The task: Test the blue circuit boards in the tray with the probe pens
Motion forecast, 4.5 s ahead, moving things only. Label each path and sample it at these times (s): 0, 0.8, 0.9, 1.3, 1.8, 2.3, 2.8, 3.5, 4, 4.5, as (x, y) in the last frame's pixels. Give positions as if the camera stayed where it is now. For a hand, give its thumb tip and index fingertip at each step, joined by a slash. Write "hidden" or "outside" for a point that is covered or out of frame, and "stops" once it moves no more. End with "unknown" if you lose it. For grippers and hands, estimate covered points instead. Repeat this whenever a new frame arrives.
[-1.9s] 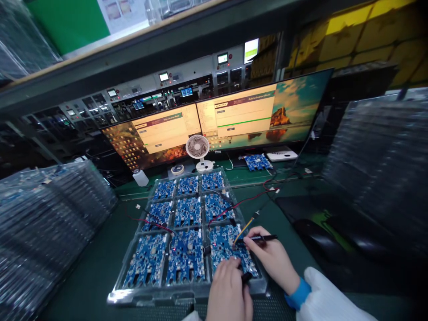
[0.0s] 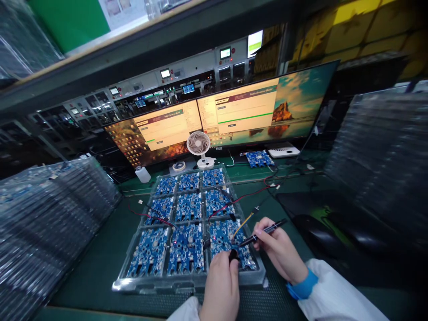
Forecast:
black marker pen: (262, 233) (259, 239) (266, 229) (268, 218) (268, 219) (267, 219) (275, 215) (290, 207) (290, 204) (297, 199)
black pen cap: (233, 256) (236, 253) (238, 241) (258, 216) (257, 216) (256, 217) (265, 212) (280, 201) (279, 197) (286, 193)
yellow-wired test cable: (244, 223) (244, 223) (244, 223) (245, 221) (228, 210) (227, 208) (235, 212) (281, 242) stops
red and black power cable: (225, 207) (225, 207) (225, 207) (225, 207) (225, 207) (225, 205) (238, 206) (270, 205) stops
left hand: (232, 259)/(238, 260) (236, 258)/(236, 247) (232, 249)/(230, 238) (226, 240)/(232, 234) (211, 224)/(209, 212) (210, 223)/(209, 215) (219, 224)/(222, 222) unknown
right hand: (256, 227)/(260, 233) (251, 239)/(253, 241) (261, 226)/(262, 230) (277, 214)/(280, 217) (275, 214)/(279, 217) (273, 214)/(277, 217) (282, 213)/(286, 214) (299, 208)/(300, 207) (301, 205)/(299, 203) (311, 203)/(308, 200)

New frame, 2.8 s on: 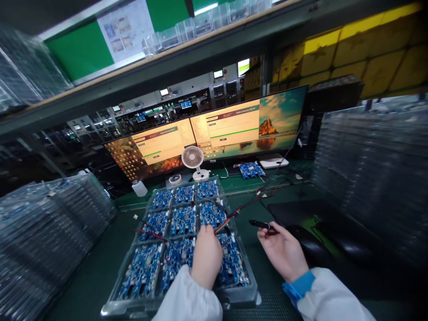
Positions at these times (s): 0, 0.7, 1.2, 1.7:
black marker pen: (263, 226) (277, 218) (277, 214) (281, 210)
black pen cap: (254, 223) (268, 212) (266, 208) (271, 203)
yellow-wired test cable: (225, 224) (265, 253) stops
red and black power cable: (229, 218) (259, 216) stops
right hand: (270, 223)/(273, 224) (285, 218)/(286, 217) (286, 215)/(285, 214) (292, 213)/(291, 210)

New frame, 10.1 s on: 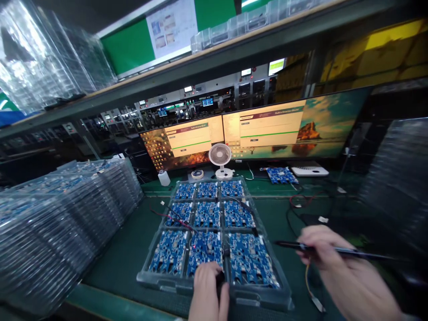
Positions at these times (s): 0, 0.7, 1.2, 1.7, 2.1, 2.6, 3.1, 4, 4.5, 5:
black marker pen: (331, 251) (221, 236) (220, 238) (229, 231) (232, 237) (232, 251) (296, 234) (289, 236) (285, 250) (285, 238)
black pen cap: (220, 281) (218, 272) (219, 272) (215, 266) (208, 256) (219, 273) (273, 240) (287, 219) (283, 232) (283, 230)
red and black power cable: (178, 221) (178, 221) (178, 221) (178, 221) (178, 221) (178, 221) (178, 221) (178, 219) (169, 224) (135, 238)
left hand: (217, 280)/(220, 270) (214, 279)/(217, 264) (215, 280)/(217, 263) (214, 270)/(216, 261) (207, 260)/(208, 254) (222, 277)/(224, 286) (205, 240)/(205, 242) (193, 230)/(192, 228) (177, 240)/(172, 244) (138, 258)/(135, 256)
right hand: (316, 238)/(306, 249) (213, 235)/(217, 240) (214, 238)/(216, 243) (220, 231)/(223, 236) (225, 236)/(227, 242) (223, 263)/(224, 263) (285, 233)/(285, 236) (289, 244)/(276, 235) (303, 259)/(276, 246) (269, 262)/(258, 247)

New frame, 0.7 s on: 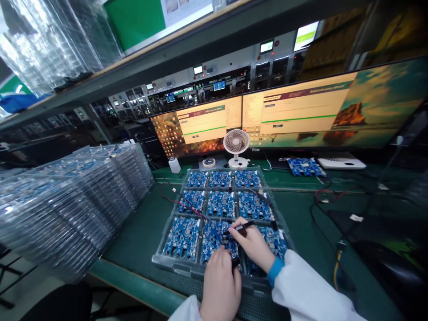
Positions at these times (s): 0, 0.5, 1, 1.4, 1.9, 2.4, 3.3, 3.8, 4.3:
black marker pen: (239, 228) (238, 230) (248, 224) (254, 231) (259, 249) (336, 234) (317, 233) (308, 246) (311, 236)
black pen cap: (235, 263) (235, 263) (232, 257) (223, 247) (242, 269) (304, 238) (315, 215) (307, 228) (310, 227)
red and black power cable: (191, 210) (191, 210) (191, 210) (191, 210) (191, 210) (191, 210) (190, 207) (182, 212) (148, 223)
left hand: (229, 269)/(231, 254) (230, 270)/(231, 253) (230, 261)/(230, 251) (223, 250)/(222, 244) (243, 272)/(243, 279) (220, 230)/(219, 232) (205, 219)/(205, 217) (190, 227)/(185, 232) (152, 242)/(149, 239)
right hand: (230, 227)/(232, 231) (230, 230)/(232, 234) (238, 223)/(239, 228) (245, 229)/(245, 234) (248, 260)/(246, 258) (320, 232)/(317, 235) (315, 242)/(299, 230) (330, 257)/(296, 241) (290, 258)/(276, 241)

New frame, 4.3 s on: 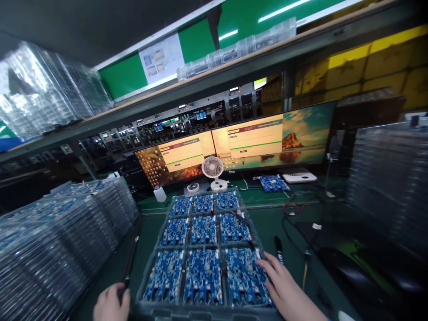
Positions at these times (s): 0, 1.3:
left hand: (132, 286)/(129, 283) (129, 278)/(138, 264)
right hand: (267, 278)/(255, 262) (278, 265)/(274, 250)

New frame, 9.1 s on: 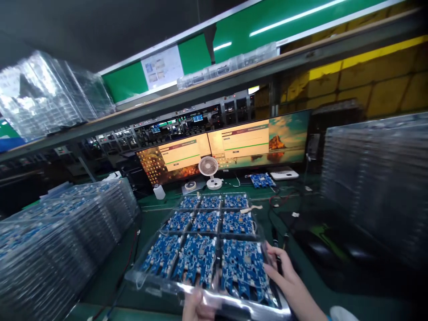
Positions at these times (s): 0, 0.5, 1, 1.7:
right hand: (264, 261)/(267, 252) (254, 251)/(256, 242) (256, 257)/(256, 245) (258, 256)/(255, 247)

